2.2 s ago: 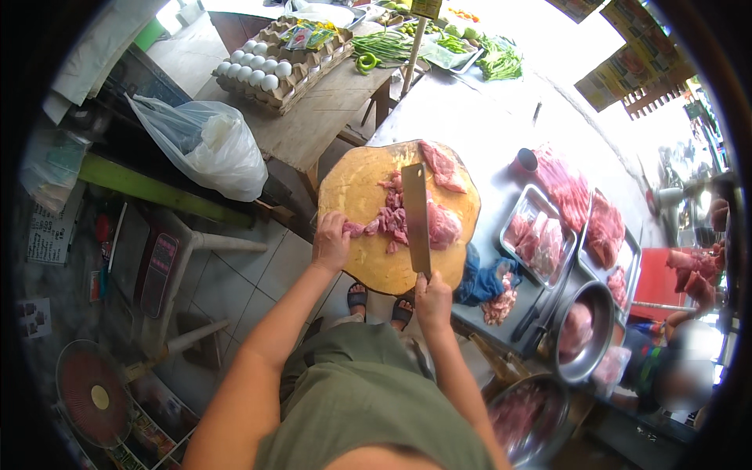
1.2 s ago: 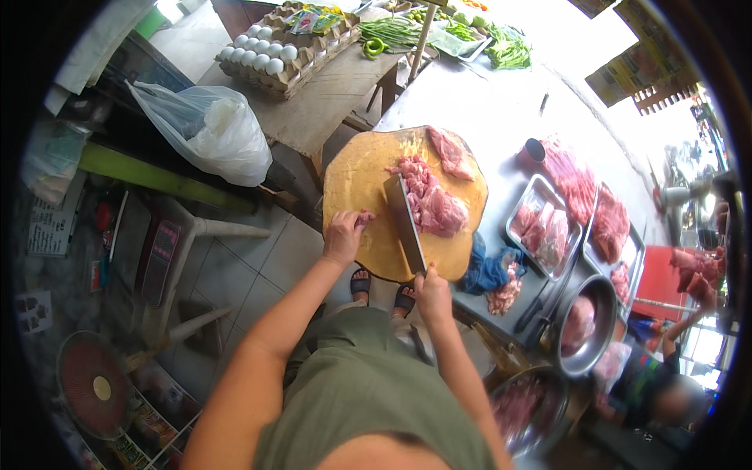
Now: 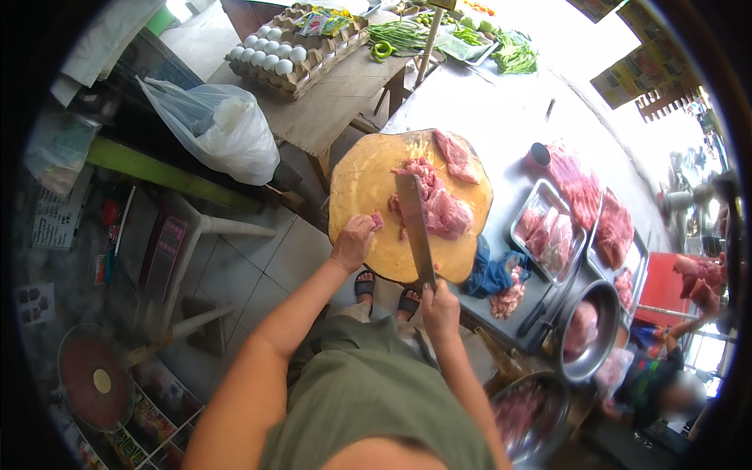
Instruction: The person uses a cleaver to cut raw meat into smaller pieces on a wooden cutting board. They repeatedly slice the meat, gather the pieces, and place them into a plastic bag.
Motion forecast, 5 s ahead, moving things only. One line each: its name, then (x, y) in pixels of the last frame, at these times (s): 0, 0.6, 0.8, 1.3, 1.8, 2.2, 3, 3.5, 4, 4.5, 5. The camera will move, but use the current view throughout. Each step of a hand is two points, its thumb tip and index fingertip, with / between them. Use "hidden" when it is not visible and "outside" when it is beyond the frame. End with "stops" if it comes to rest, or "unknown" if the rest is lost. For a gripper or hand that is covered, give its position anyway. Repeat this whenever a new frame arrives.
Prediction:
steel cleaver: (414, 227) (449, 226) (480, 238) (488, 262) (447, 250) (457, 224) (452, 226) (420, 217) (436, 220) (427, 213) (435, 219)
large raw pork chunk: (449, 215) (449, 215) (450, 216) (457, 192) (392, 170) (377, 199) (367, 197) (341, 201) (374, 190) (371, 203) (397, 204)
pile of diced pork: (422, 182) (418, 197) (429, 196) (429, 196) (429, 196) (429, 196) (429, 196) (432, 184) (425, 174) (437, 189) (437, 189)
small raw pork strip: (376, 220) (399, 209) hidden hidden hidden hidden hidden hidden hidden hidden hidden
left hand: (369, 233)/(373, 227) (397, 225)/(399, 204) (430, 223)/(440, 198) (460, 192)/(467, 184) (372, 152)/(388, 150) (359, 189)/(349, 174) (372, 206)/(357, 188) (334, 182)/(336, 183) (369, 200)/(359, 173) (368, 194)/(369, 191) (387, 191)/(391, 190)
right hand: (426, 285)/(431, 289) (450, 288)/(452, 292) (472, 296)/(471, 300) (473, 311)/(468, 316) (432, 300)/(433, 303) (448, 276)/(450, 280) (450, 278)/(454, 279) (436, 265)/(442, 271) (447, 268)/(451, 273) (442, 268)/(445, 276) (443, 273)/(445, 279)

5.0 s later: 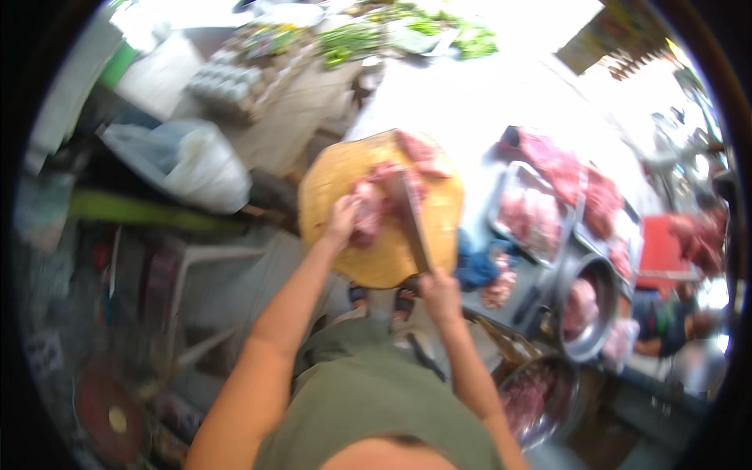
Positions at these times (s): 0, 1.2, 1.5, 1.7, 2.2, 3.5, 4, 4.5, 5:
steel cleaver: (409, 220) (411, 229) (381, 223) (377, 235) (350, 215) (382, 245) (364, 212) (385, 204) (471, 252)
large raw pork chunk: (368, 211) (366, 207) (364, 211) (361, 224) (355, 227) (373, 229) (362, 229) (338, 219) (332, 216)
lean raw pork piece: hidden hidden hidden hidden hidden hidden (381, 215) (383, 233) (386, 252)
left hand: (357, 199)/(361, 198) (363, 211)/(374, 200) (363, 214)/(366, 211) (362, 223)/(360, 225) (352, 231)/(352, 224) (374, 244)/(361, 222) (362, 241)/(359, 231) (337, 225)/(325, 197) (377, 243)/(384, 218)
right hand: (424, 274)/(428, 279) (432, 290)/(437, 292) (419, 274)/(430, 276) (420, 280)/(428, 281) (388, 263)/(392, 263) (412, 297)/(420, 298) (405, 251)/(410, 252) (411, 256)/(417, 258) (462, 307)/(459, 307)

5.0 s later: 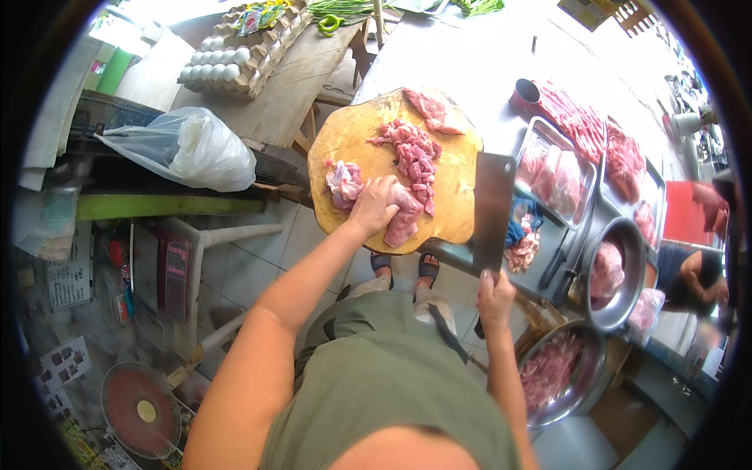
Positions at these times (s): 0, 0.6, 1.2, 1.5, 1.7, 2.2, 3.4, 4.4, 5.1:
steel cleaver: (492, 211) (434, 202) (404, 222) (388, 198) (381, 190) (378, 167) (584, 238) (579, 248) (607, 269)
lean raw pork piece: (403, 215) (400, 206) (392, 221) (407, 207) (404, 207) (406, 199) (400, 191) (615, 196) (615, 196)
small raw pork scrap: hidden hidden hidden hidden hidden hidden hidden (472, 170) (572, 238)
left hand: (393, 207)/(398, 179) (386, 200)/(379, 185) (379, 203)/(377, 198) (378, 206)/(376, 200) (378, 205)/(376, 198) (367, 211)/(367, 207) (413, 194)/(414, 164) (447, 153)/(449, 160) (554, 223)/(561, 221)
right hand: (485, 271)/(482, 271) (447, 268)/(449, 270) (424, 279)/(431, 283) (402, 253)/(411, 259) (395, 247)/(405, 252) (392, 221)/(397, 225) (566, 293)/(559, 292) (568, 304)/(564, 304) (586, 310)/(578, 309)

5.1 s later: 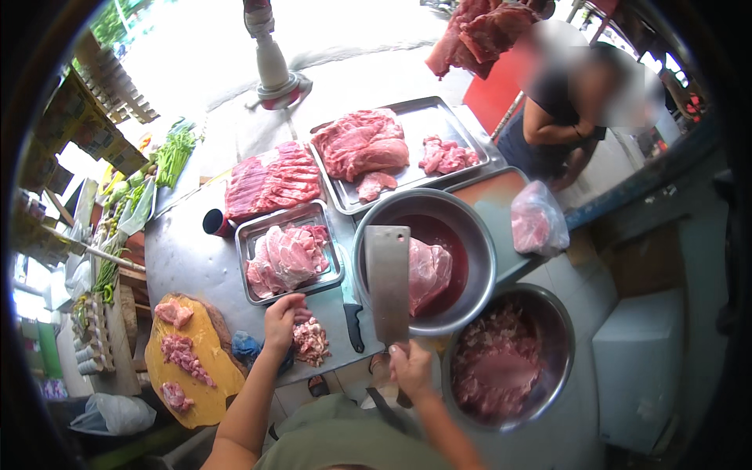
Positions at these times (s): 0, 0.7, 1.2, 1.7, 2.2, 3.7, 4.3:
steel cleaver: (388, 283) (487, 266) (484, 272) (421, 237) (288, 320) (258, 356) (295, 352)
small raw pork scrap: (301, 314) (346, 183) (343, 174) (255, 287) (189, 401) stops
left hand: (294, 308)/(302, 298) (344, 181)/(333, 179) (330, 167)/(334, 168) (259, 288)/(254, 278) (183, 392)/(176, 398) (179, 341)/(163, 338) (150, 308)/(147, 300)
right hand: (393, 347)/(391, 349) (482, 321)/(477, 324) (480, 326)/(477, 331) (446, 296)/(448, 298) (337, 353)/(342, 351) (294, 380)/(302, 378) (317, 401)/(322, 404)

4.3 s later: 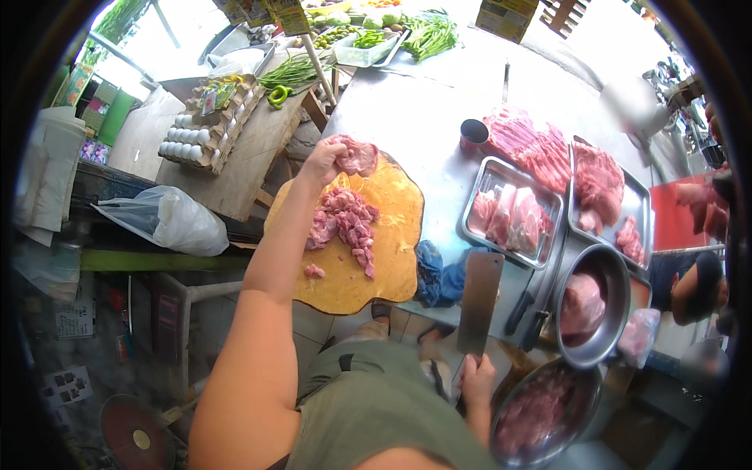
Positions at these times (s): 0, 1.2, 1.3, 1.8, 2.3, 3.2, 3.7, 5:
steel cleaver: (479, 302) (581, 355) (578, 339) (399, 271) (370, 283) (329, 201) (332, 239) (349, 210)
large raw pork chunk: (321, 228) (321, 228) (321, 228) (317, 224) (285, 218) (307, 242) stops
flat raw pork slice: (356, 156) (630, 247) stops
left hand: (348, 148)/(352, 139) (627, 285)/(626, 283) (591, 272)/(587, 269) (309, 218)/(294, 220) (284, 204)/(280, 202) (300, 256)/(294, 245) (320, 244)/(314, 231) (311, 249)/(290, 238)
right hand: (468, 356)/(465, 360) (554, 393)/(549, 394) (554, 382)/(550, 383) (428, 323)/(433, 324) (397, 332)/(407, 332) (359, 265)/(363, 266) (361, 279)/(372, 281) (371, 270)/(378, 270)

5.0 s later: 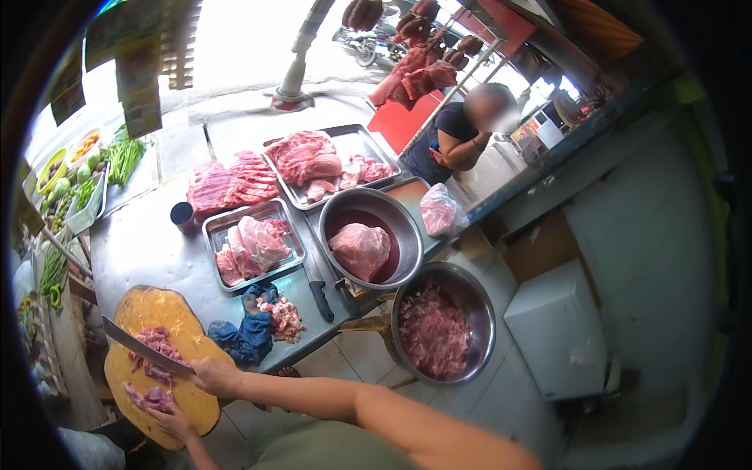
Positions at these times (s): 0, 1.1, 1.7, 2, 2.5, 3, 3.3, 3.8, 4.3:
steel cleaver: (145, 348) (201, 332) (165, 367) (132, 335) (146, 350) (163, 358) (115, 327) (132, 347) (170, 362)
pile of diced pork: (157, 350) (157, 350) (157, 350) (157, 350) (157, 350) (159, 334) (147, 369) (147, 369) (157, 336)
left hand: (162, 399)/(145, 404) (162, 401)/(136, 387) (166, 402)/(151, 396) (163, 401)/(143, 398) (162, 395)/(143, 388) (166, 398)/(156, 392) (161, 402)/(149, 398) (170, 404)/(161, 402) (168, 402)/(163, 400)
right hand: (193, 375)/(198, 372) (239, 349)/(244, 348) (203, 377)/(212, 370) (186, 370)/(190, 367) (190, 370)/(198, 366) (200, 371)/(208, 365) (175, 380)/(179, 378) (183, 376)/(188, 373) (204, 374)/(212, 369)

